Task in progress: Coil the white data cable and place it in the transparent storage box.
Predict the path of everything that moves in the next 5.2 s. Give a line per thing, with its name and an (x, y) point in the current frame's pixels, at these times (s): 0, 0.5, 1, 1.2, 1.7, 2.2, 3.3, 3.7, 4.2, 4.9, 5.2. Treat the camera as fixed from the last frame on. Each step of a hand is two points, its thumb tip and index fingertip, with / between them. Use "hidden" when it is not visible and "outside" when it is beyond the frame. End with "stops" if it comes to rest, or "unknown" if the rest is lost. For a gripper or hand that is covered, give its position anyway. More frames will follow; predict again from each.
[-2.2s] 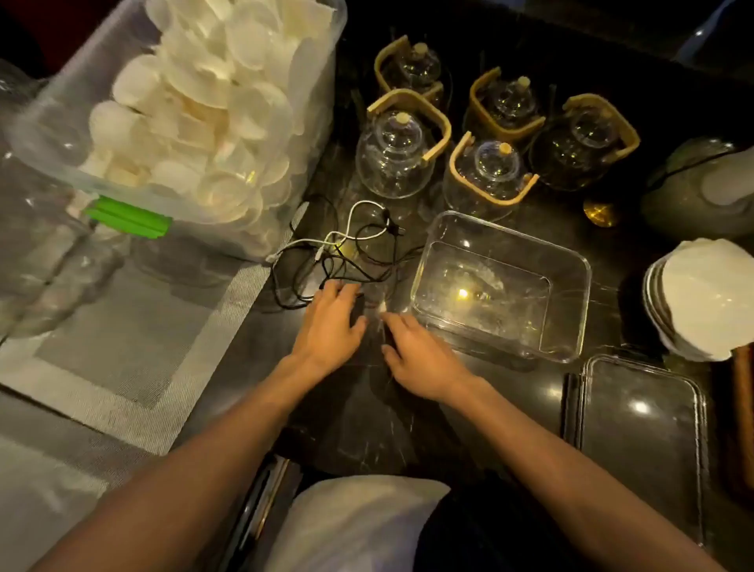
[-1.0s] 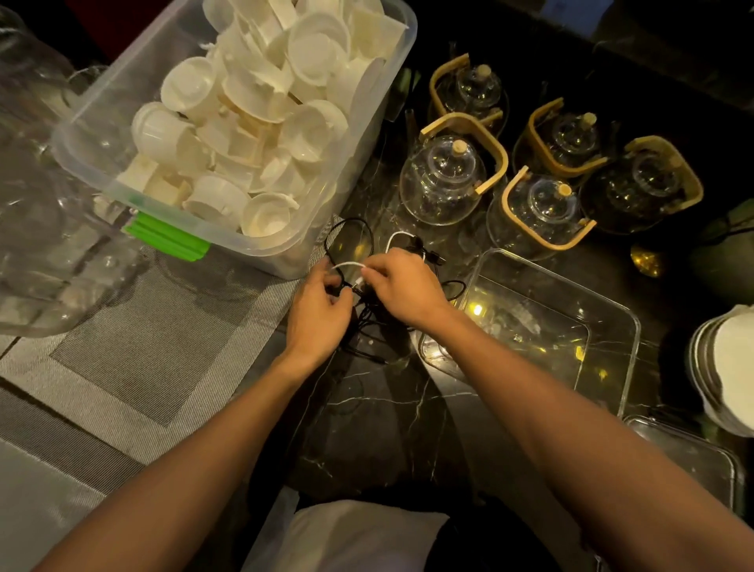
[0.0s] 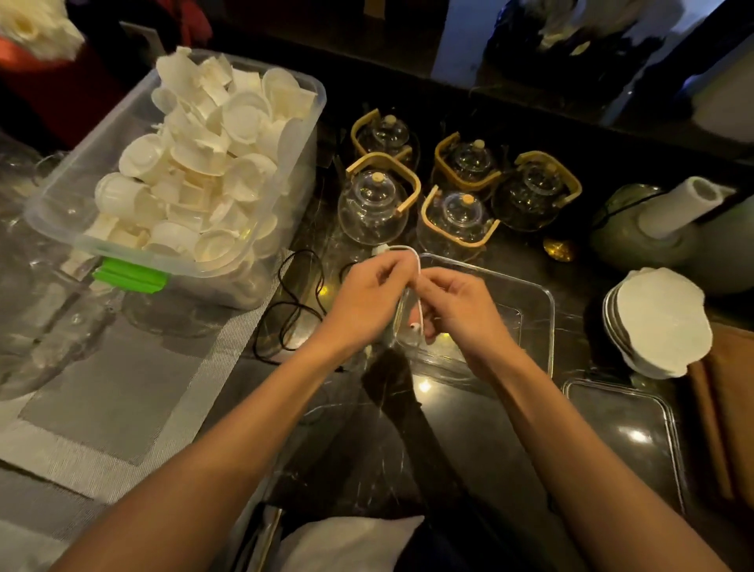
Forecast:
white data cable: (413, 283) (465, 314) (463, 312) (446, 304) (461, 317) (476, 335) (460, 319) (472, 329) (463, 324) (466, 318) (466, 309)
left hand: (411, 261)/(421, 281) (486, 256)/(502, 267) (465, 204)/(521, 215) (478, 211)/(527, 234) (481, 280)/(513, 309) (476, 245)/(498, 259) (472, 281)/(486, 298) (486, 287)/(454, 308) (509, 296)/(503, 321) (467, 271)/(468, 309) (456, 268)/(464, 294)
right hand: (415, 277)/(399, 289) (469, 326)/(455, 343) (465, 345)/(467, 372) (496, 319)/(508, 332) (495, 273)/(491, 293) (475, 346)/(494, 383) (481, 325)/(474, 341) (485, 336)/(484, 345) (487, 335)/(472, 339) (484, 337)/(470, 334) (493, 344)/(488, 334)

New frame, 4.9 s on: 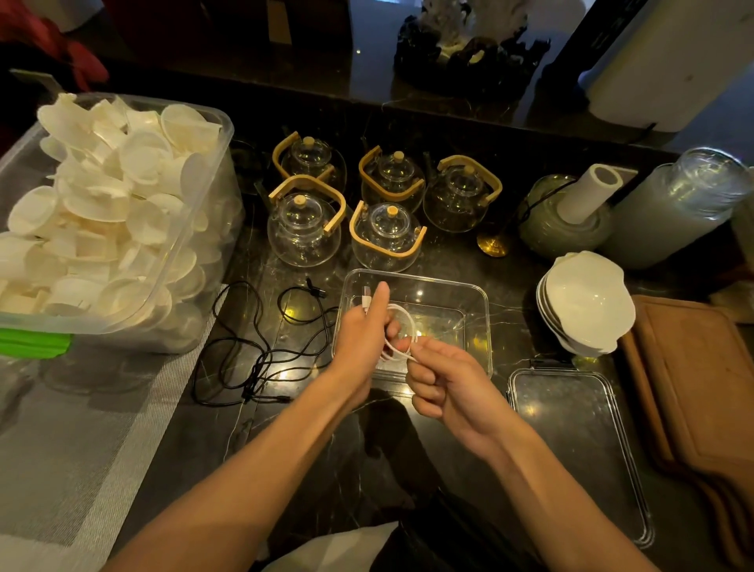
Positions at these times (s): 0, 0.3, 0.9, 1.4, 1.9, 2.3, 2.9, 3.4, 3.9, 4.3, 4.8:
white data cable: (397, 330) (396, 321) (396, 316) (402, 338) (410, 343) (413, 345) (422, 352) (420, 345) (414, 340) (409, 347) (414, 358)
left hand: (386, 285)/(389, 323) (377, 283)/(384, 309) (371, 281)/(387, 305) (392, 303)/(405, 336) (399, 317)/(413, 350) (403, 316)/(419, 355) (413, 319)/(409, 358) (417, 309)/(428, 348) (417, 305)/(409, 330) (412, 311)/(421, 334) (412, 322)/(424, 348)
right hand: (408, 349)/(395, 348) (418, 355)/(412, 346) (426, 340)/(412, 326) (415, 342)/(396, 342) (416, 335)/(420, 336) (417, 343)/(422, 325) (454, 326)/(449, 326) (416, 335)/(408, 342) (416, 338)/(402, 340) (408, 351)/(402, 340) (416, 345)/(413, 338)

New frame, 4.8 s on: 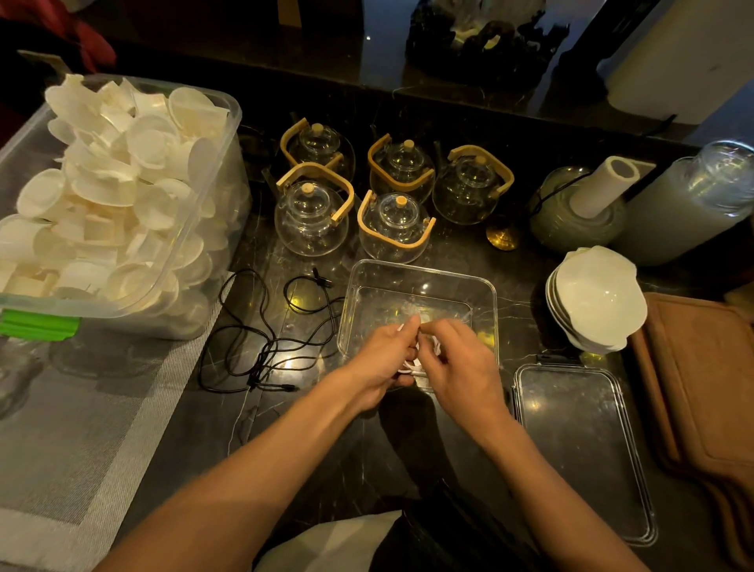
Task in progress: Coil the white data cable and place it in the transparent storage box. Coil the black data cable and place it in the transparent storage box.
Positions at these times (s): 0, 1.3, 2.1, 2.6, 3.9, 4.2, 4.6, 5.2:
white data cable: (422, 350) (405, 310) (382, 301) (372, 300) stops
black data cable: (263, 341) (263, 341) (263, 341) (263, 341) (247, 328) (277, 316) (301, 325) (318, 307)
left hand: (421, 314)/(432, 340) (392, 312)/(395, 322) (370, 289)/(380, 286) (327, 296)/(333, 290) (289, 326)/(292, 336) (286, 316)/(296, 323) (277, 234)/(310, 245) outside
right hand: (424, 337)/(421, 330) (404, 310)/(407, 299) (389, 302)/(395, 294) (389, 306)/(387, 303) (309, 299)/(318, 267) (295, 263)/(288, 278) (312, 266)/(302, 279) (313, 351)/(305, 387)

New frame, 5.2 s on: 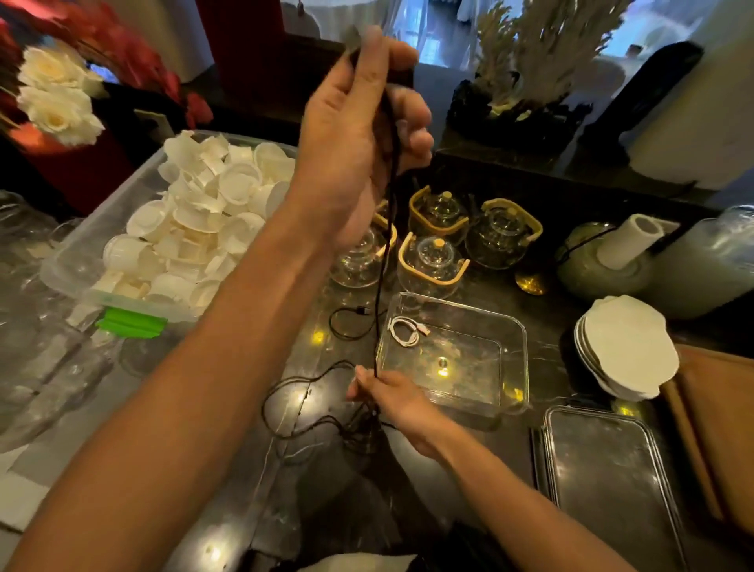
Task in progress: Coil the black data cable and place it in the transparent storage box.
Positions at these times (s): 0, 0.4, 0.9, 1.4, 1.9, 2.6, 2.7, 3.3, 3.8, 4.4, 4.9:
black data cable: (379, 318) (411, 314) (376, 306) (411, 323) (389, 309) (446, 376) (453, 380) (464, 348) (439, 321) (448, 353) (438, 335)
left hand: (367, 50)/(410, 65) (374, 87)/(423, 102) (358, 101)/(403, 116) (387, 260)/(395, 285) (346, 264)/(349, 290) (468, 247)/(491, 263) (482, 256)/(506, 270) (461, 250)/(487, 263) (414, 234)/(444, 244) (439, 309)/(456, 341) (434, 255)/(458, 258)
right hand: (357, 368)/(348, 400) (369, 309)/(328, 343) (376, 307)/(358, 347) (425, 277)/(414, 307) (431, 263)/(420, 287) (462, 355)/(481, 374) (484, 391)/(485, 375) (451, 313)/(448, 342) (439, 334)/(453, 354) (449, 321)/(445, 336) (441, 342)/(462, 384)

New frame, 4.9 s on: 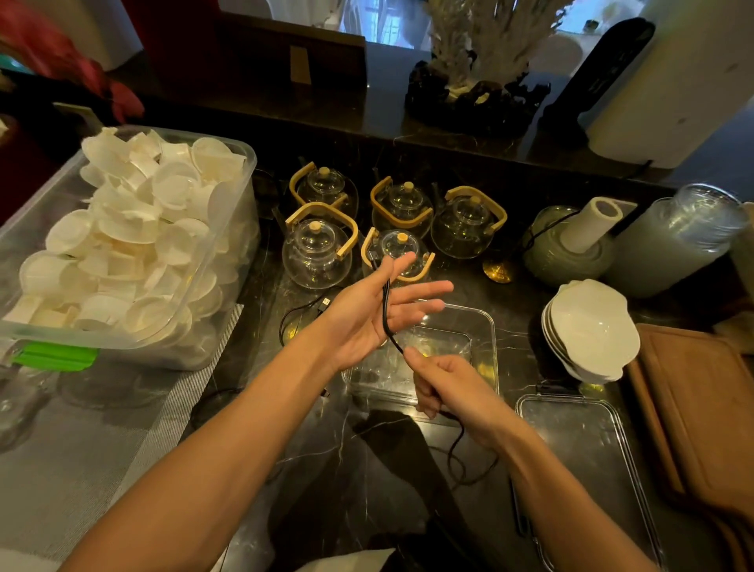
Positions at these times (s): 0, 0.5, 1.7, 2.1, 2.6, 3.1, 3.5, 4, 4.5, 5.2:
black data cable: (398, 346) (410, 351) (381, 301) (369, 310) (394, 311) (391, 322) (404, 335) (401, 330) (398, 330) (409, 337)
left hand: (391, 258)/(418, 258) (409, 283)/(437, 309) (324, 241)/(355, 236) (278, 243)/(304, 232) (379, 266)/(407, 265) (380, 260)/(418, 264) (410, 299)/(429, 320) (409, 302)/(428, 334) (405, 282)/(421, 294) (425, 303)/(418, 323)
right hand: (403, 350)/(427, 393) (411, 332)/(433, 360) (430, 328)/(426, 340) (455, 347)/(449, 352) (410, 332)/(406, 311) (408, 346)/(405, 373) (401, 320)/(427, 355) (423, 306)/(423, 323) (406, 345)/(404, 376) (420, 338)/(421, 347)

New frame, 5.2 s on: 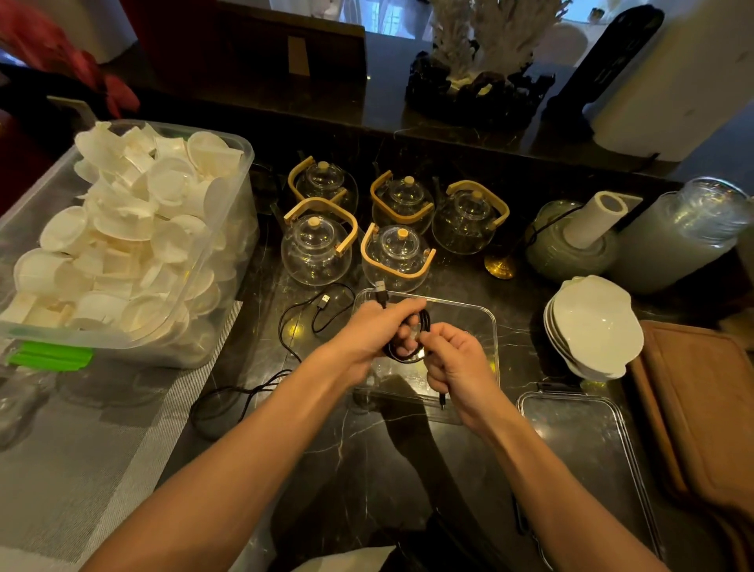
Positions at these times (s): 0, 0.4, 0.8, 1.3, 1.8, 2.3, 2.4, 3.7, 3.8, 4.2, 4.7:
black data cable: (409, 335) (402, 336) (406, 338) (421, 350) (417, 353) (418, 354) (417, 355) (404, 342) (400, 333) (416, 339) (408, 348)
left hand: (426, 301)/(418, 321) (397, 295)/(402, 315) (404, 296)/(406, 316) (425, 313)/(425, 335) (417, 312)/(418, 334) (412, 311)/(418, 333) (413, 314)/(418, 334) (390, 310)/(395, 325) (386, 297)/(390, 313) (415, 298)/(411, 317) (414, 311)/(414, 330)
right hand: (420, 336)/(421, 345) (409, 348)/(406, 362) (439, 375)/(439, 377) (434, 331)/(419, 331) (419, 345)/(408, 344) (426, 354)/(409, 348) (423, 355)/(411, 342) (450, 310)/(446, 296) (463, 309)/(456, 295) (419, 338)/(408, 338) (407, 354)/(403, 344)

